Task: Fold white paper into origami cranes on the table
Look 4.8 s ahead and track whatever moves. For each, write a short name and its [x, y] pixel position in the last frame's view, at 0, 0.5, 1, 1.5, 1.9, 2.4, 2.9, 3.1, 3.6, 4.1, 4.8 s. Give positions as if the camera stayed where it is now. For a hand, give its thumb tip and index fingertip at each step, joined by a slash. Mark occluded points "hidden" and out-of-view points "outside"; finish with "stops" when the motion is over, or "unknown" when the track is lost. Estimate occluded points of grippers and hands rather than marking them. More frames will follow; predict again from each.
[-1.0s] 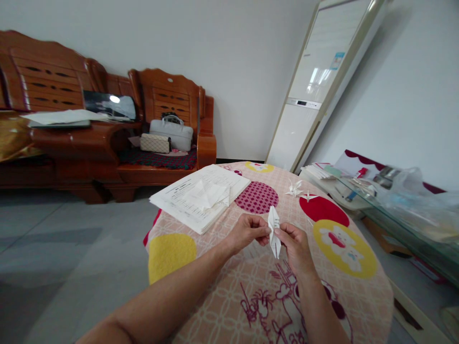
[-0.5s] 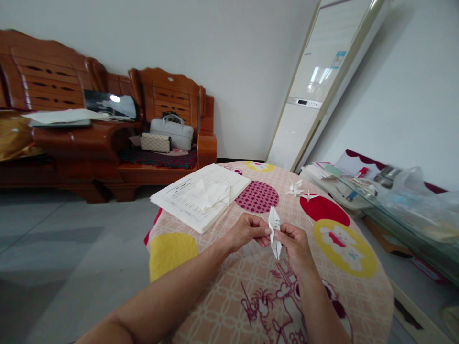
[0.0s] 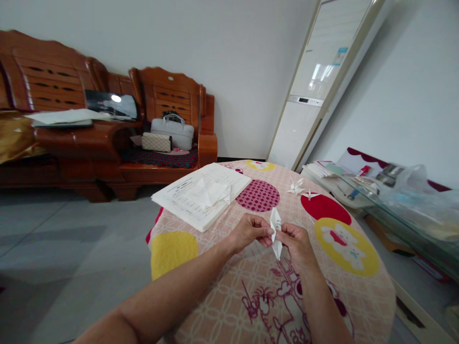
partly folded white paper crane: [276, 232] [277, 235] [276, 235] [276, 235] [274, 236] [274, 235] [274, 238] stops
left hand: [278, 232]/[273, 236] [278, 232]/[273, 238] [276, 233]/[271, 238] [278, 234]/[271, 238] [277, 234]/[271, 239] [275, 234]/[269, 239] [273, 236]/[268, 235] [266, 238]/[267, 239] [266, 226]/[267, 232] [275, 233]/[268, 235] [267, 233]/[266, 240]
right hand: [275, 233]/[279, 239] [275, 234]/[281, 242] [277, 233]/[276, 242] [276, 232]/[276, 240] [274, 232]/[278, 243] [273, 233]/[274, 240] [271, 237]/[276, 243] [266, 240]/[273, 248] [268, 239]/[269, 243] stops

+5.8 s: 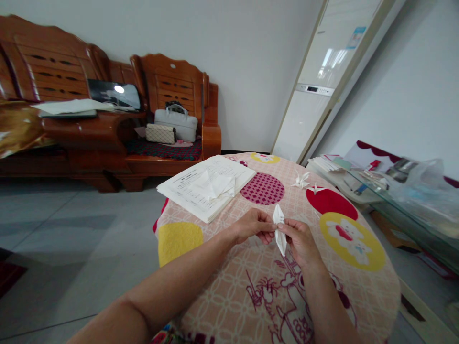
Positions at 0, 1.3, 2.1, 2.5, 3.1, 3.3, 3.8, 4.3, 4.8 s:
partly folded white paper crane: [280, 229] [277, 225] [277, 221] stops
left hand: [282, 228]/[274, 233] [280, 222]/[272, 218] [276, 222]/[272, 215] [276, 222]/[272, 218] [280, 222]/[273, 216] [279, 222]/[272, 216] [277, 223]/[273, 217] [276, 220]/[273, 219] [273, 220]/[270, 225]
right hand: [277, 225]/[276, 231] [278, 220]/[275, 227] [282, 217]/[280, 230] [281, 216]/[280, 230] [281, 216]/[277, 224] [282, 216]/[277, 225] [282, 216]/[277, 225] [280, 216]/[278, 231] [279, 220]/[276, 223]

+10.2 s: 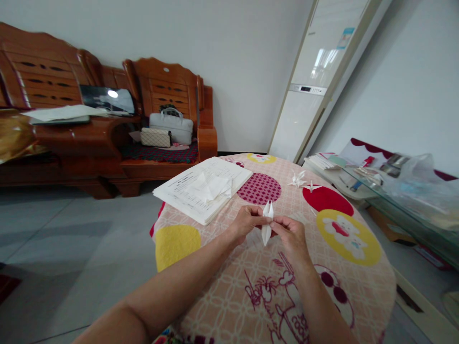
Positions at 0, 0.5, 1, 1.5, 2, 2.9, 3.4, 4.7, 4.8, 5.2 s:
partly folded white paper crane: [267, 222] [265, 225] [265, 225] [261, 229] [261, 232] [271, 221] [268, 221] [271, 225] stops
left hand: [273, 220]/[264, 222] [273, 216]/[265, 221] [272, 217]/[264, 221] [268, 212]/[261, 215] [260, 201]/[255, 206] [272, 219]/[265, 215] [269, 217]/[263, 220] [271, 227]/[270, 215] [272, 228]/[271, 216] [275, 233]/[271, 213]
right hand: [270, 223]/[267, 223] [269, 223]/[266, 226] [268, 223]/[263, 226] [265, 226]/[261, 232] [264, 228]/[264, 236] [275, 218]/[273, 222] [271, 219]/[270, 226] [273, 219]/[272, 226] [272, 220]/[272, 226] [275, 220]/[276, 227]

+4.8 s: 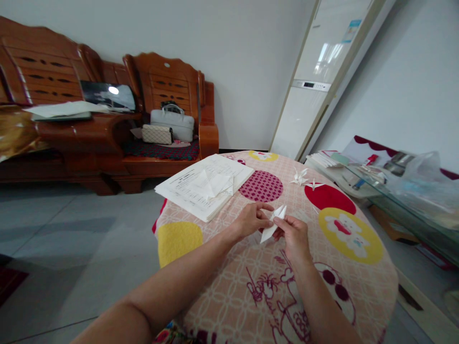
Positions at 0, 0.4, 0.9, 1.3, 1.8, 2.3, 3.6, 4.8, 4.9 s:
partly folded white paper crane: [273, 223] [276, 224] [275, 222] [273, 222] [274, 226] [271, 215] [271, 230] [266, 231] [266, 231]
left hand: [274, 226]/[273, 214] [277, 230]/[273, 210] [280, 236]/[280, 219] [281, 230]/[266, 232] [278, 232]/[266, 235] [269, 211]/[264, 217] [270, 231]/[269, 222] [260, 233]/[261, 235] [260, 234]/[260, 236]
right hand: [274, 218]/[274, 223] [277, 218]/[278, 225] [278, 216]/[278, 224] [276, 216]/[281, 231] [281, 213]/[284, 228] [283, 214]/[283, 223] [272, 221]/[276, 231] [273, 238]/[264, 237] [272, 238]/[263, 236]

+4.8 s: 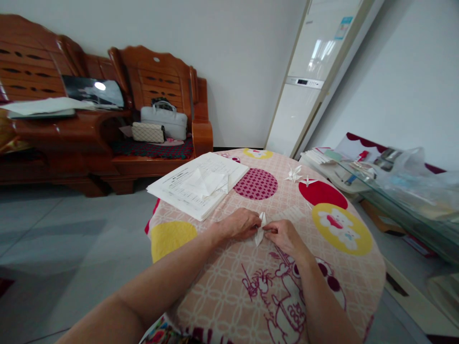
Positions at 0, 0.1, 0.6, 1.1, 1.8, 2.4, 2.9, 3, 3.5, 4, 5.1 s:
left hand: [254, 230]/[255, 232] [255, 231]/[255, 233] [255, 229]/[258, 231] [255, 226]/[257, 228] [256, 222]/[257, 225] [256, 223]/[256, 225] [256, 224]/[256, 225] [256, 224]/[256, 225] [256, 221]/[254, 224] [256, 221]/[253, 221] [257, 223]/[259, 223]
right hand: [267, 234]/[259, 234] [266, 235]/[258, 233] [265, 235]/[260, 233] [265, 230]/[270, 238] [265, 225]/[269, 232] [264, 227]/[265, 232] [264, 228]/[264, 231] [264, 228]/[264, 231] [263, 225]/[264, 233] [263, 225]/[265, 231] [264, 229]/[265, 229]

